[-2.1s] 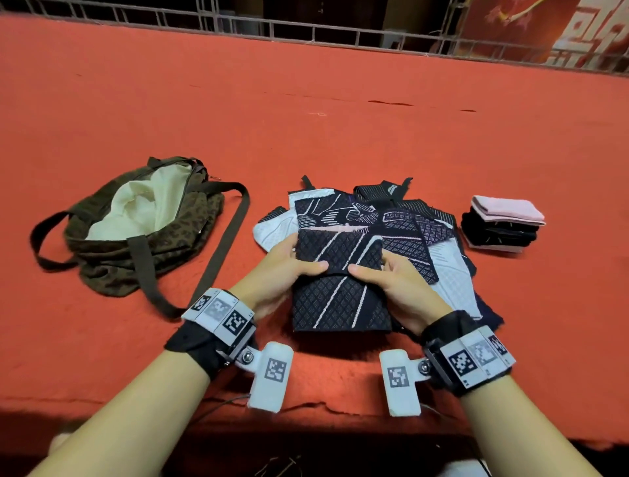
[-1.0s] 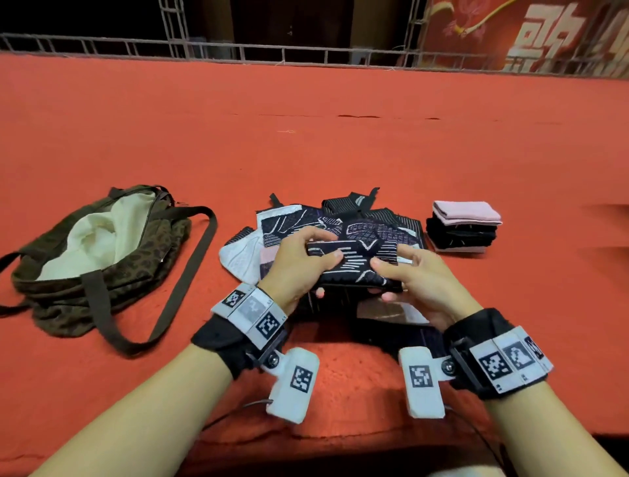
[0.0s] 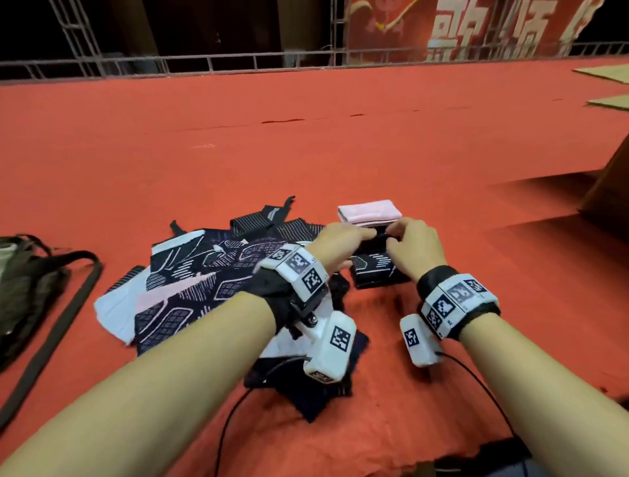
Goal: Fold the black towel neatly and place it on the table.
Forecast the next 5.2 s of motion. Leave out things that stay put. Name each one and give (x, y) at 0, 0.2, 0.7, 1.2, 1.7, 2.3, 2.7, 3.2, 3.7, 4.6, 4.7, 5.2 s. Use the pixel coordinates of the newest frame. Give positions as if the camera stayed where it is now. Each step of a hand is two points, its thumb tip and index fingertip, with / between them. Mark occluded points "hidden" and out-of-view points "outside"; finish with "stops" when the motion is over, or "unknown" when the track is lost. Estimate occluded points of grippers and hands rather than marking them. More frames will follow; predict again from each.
black towel with pale pink pattern: (204, 288) (204, 288) (220, 294) (185, 263) (164, 258) (211, 243) (193, 377) (195, 380) (190, 401) (179, 386) (177, 383) (177, 342)
left hand: (374, 235)/(372, 236) (288, 217)/(293, 217) (197, 264)/(195, 274) (153, 247)/(157, 239) (114, 269)/(135, 268) (128, 351)/(155, 332) (147, 354)/(152, 337) (139, 366)/(161, 341) (154, 365)/(170, 349) (149, 381)/(156, 344) (143, 382)/(153, 346) (142, 308)/(165, 319)
right hand: (392, 243)/(385, 235) (285, 251)/(290, 253) (223, 263)/(221, 242) (169, 197)/(190, 181) (159, 259)/(159, 254) (217, 204)/(213, 203) (192, 366)/(162, 377) (213, 355)/(193, 338) (205, 328)/(194, 340) (194, 371)/(193, 353) (194, 372)/(187, 346) (218, 327)/(186, 321)

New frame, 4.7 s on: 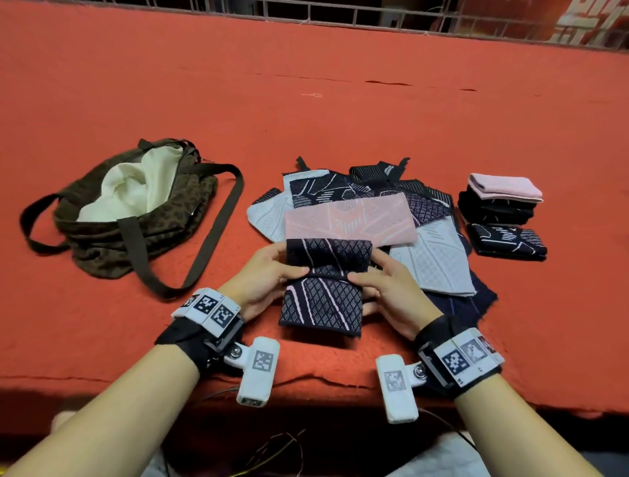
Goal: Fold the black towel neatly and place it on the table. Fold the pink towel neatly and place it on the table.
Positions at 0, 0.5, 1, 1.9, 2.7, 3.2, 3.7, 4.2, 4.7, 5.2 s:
black towel with pale pink pattern: (325, 285) (350, 248) (431, 223) (509, 237) (514, 234) stops
pink towel: (351, 220) (351, 220) (351, 220) (351, 220) (402, 207) (346, 138) (302, 181) (343, 294) (349, 294) (337, 278)
left hand: (307, 274)/(318, 249) (338, 212)/(350, 226) (414, 199)/(418, 203) (493, 239)/(493, 234) (358, 218)/(344, 209) (329, 149)/(322, 157) (310, 155)/(305, 161) (323, 258)/(333, 253) (326, 227)/(338, 251) (322, 229)/(324, 235)
right hand: (348, 279)/(342, 257) (383, 245)/(370, 231) (448, 212)/(437, 215) (527, 244)/(534, 233) (376, 190)/(378, 197) (342, 187)/(340, 174) (314, 187)/(306, 185) (361, 271)/(346, 269) (366, 258)/(353, 248) (356, 241)/(349, 245)

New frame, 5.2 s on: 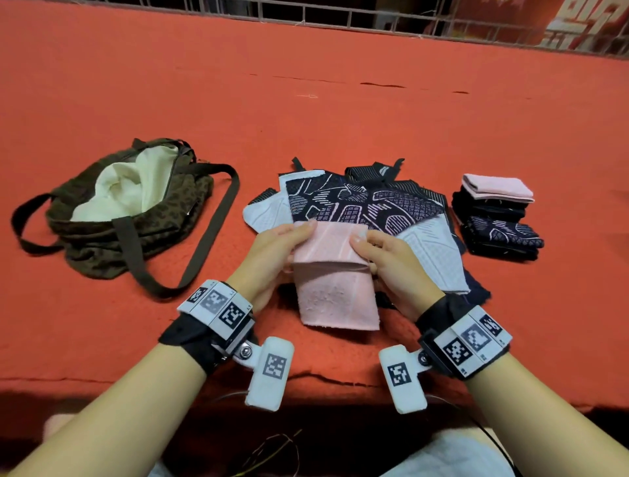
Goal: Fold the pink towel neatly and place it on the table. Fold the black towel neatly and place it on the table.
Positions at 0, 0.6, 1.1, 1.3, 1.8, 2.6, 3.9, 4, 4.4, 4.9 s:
pink towel: (334, 275) (323, 271) (331, 259) (343, 250) (337, 257) (372, 229) (520, 230) stops
black towel with purple pattern: (374, 208) (374, 208) (374, 208) (374, 208) (374, 208) (374, 208) (374, 208) (374, 208) (365, 211) (354, 261)
left hand: (318, 228)/(320, 234) (307, 222)/(313, 225) (319, 254)/(321, 227) (287, 203)/(326, 225) (328, 238)/(322, 224) (351, 199)/(355, 210) (462, 188)/(467, 185) (417, 181)/(422, 179) (361, 192)/(340, 177) (349, 224)/(355, 225)
right hand: (352, 239)/(345, 244) (348, 236)/(337, 237) (350, 259)/(346, 232) (361, 240)/(362, 223) (354, 237)/(340, 249) (395, 226)/(403, 214) (490, 201)/(481, 198) (443, 196)/(446, 201) (406, 187)/(410, 184) (388, 198)/(381, 200)

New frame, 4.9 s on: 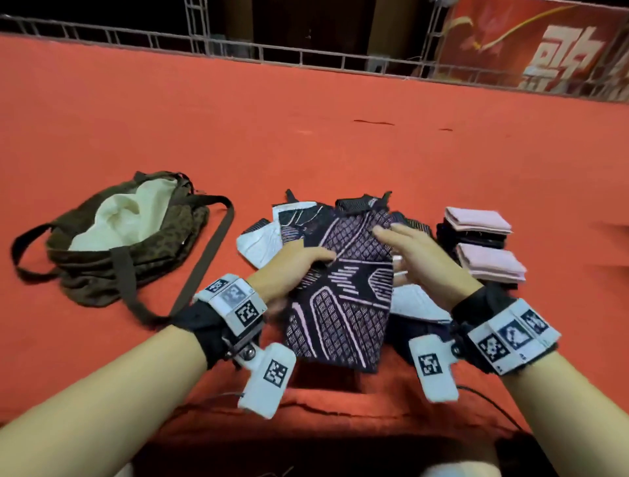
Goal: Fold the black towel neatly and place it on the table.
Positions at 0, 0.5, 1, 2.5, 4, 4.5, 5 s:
black towel with purple pattern: (342, 290) (315, 301) (317, 310) (316, 293) (511, 239) (496, 257) (493, 256)
left hand: (334, 256)/(340, 257) (286, 279)/(299, 271) (305, 276)/(302, 261) (284, 243)/(314, 273) (473, 244)/(467, 232) (462, 260)/(470, 255) (411, 216)/(420, 218)
right hand: (369, 232)/(365, 233) (350, 281)/(335, 266) (340, 259)/(330, 263) (344, 289)/(332, 271) (526, 246)/(538, 235) (505, 264)/(502, 260) (457, 214)/(456, 210)

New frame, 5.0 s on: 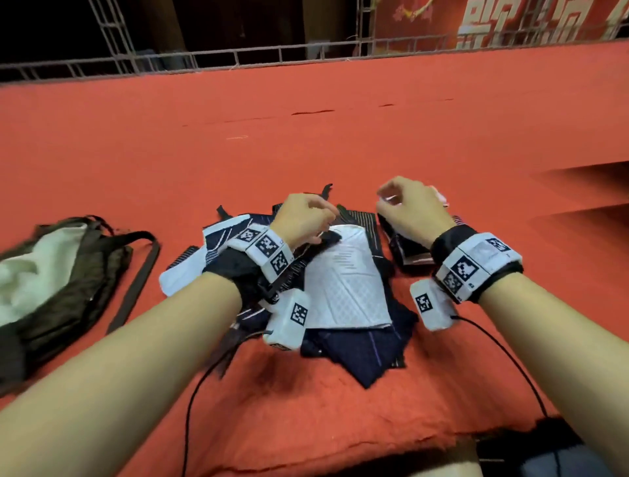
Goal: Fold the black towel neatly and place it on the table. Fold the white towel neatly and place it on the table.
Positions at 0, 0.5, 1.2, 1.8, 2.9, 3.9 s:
white towel: (342, 280) (326, 259) (219, 317) (220, 329) (228, 316) (369, 232)
left hand: (329, 215)/(339, 214) (297, 246)/(294, 239) (196, 295)/(218, 271) (203, 282)/(204, 266) (163, 259)/(233, 283) (339, 229)/(326, 219)
right hand: (378, 202)/(379, 196) (341, 223)/(332, 217) (267, 284)/(249, 265) (249, 272)/(248, 271) (268, 295)/(245, 284) (393, 215)/(392, 219)

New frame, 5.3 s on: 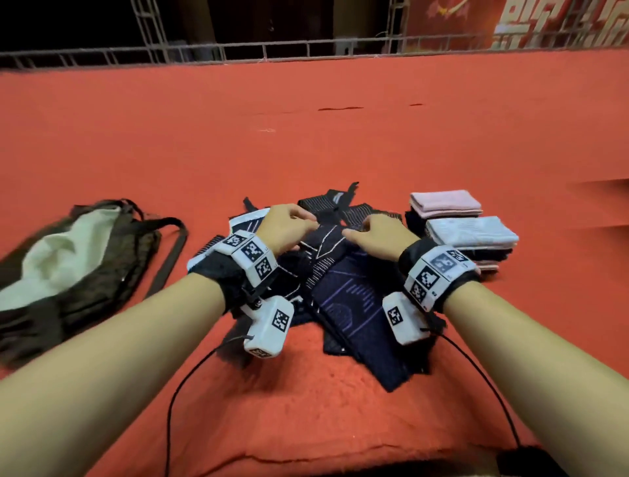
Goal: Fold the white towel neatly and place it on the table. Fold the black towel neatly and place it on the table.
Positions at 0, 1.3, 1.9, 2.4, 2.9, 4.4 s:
black towel with white stripes: (314, 248) (268, 296) (277, 284) (268, 281) (266, 279) (491, 289)
left hand: (316, 224)/(318, 221) (230, 227)/(259, 243) (266, 254)/(277, 253) (236, 261)/(255, 250) (257, 259)/(262, 242) (499, 287)/(487, 280)
right hand: (343, 233)/(364, 242) (305, 252)/(282, 241) (297, 238)/(288, 243) (298, 262)/(283, 243) (287, 258)/(279, 260) (499, 286)/(500, 281)

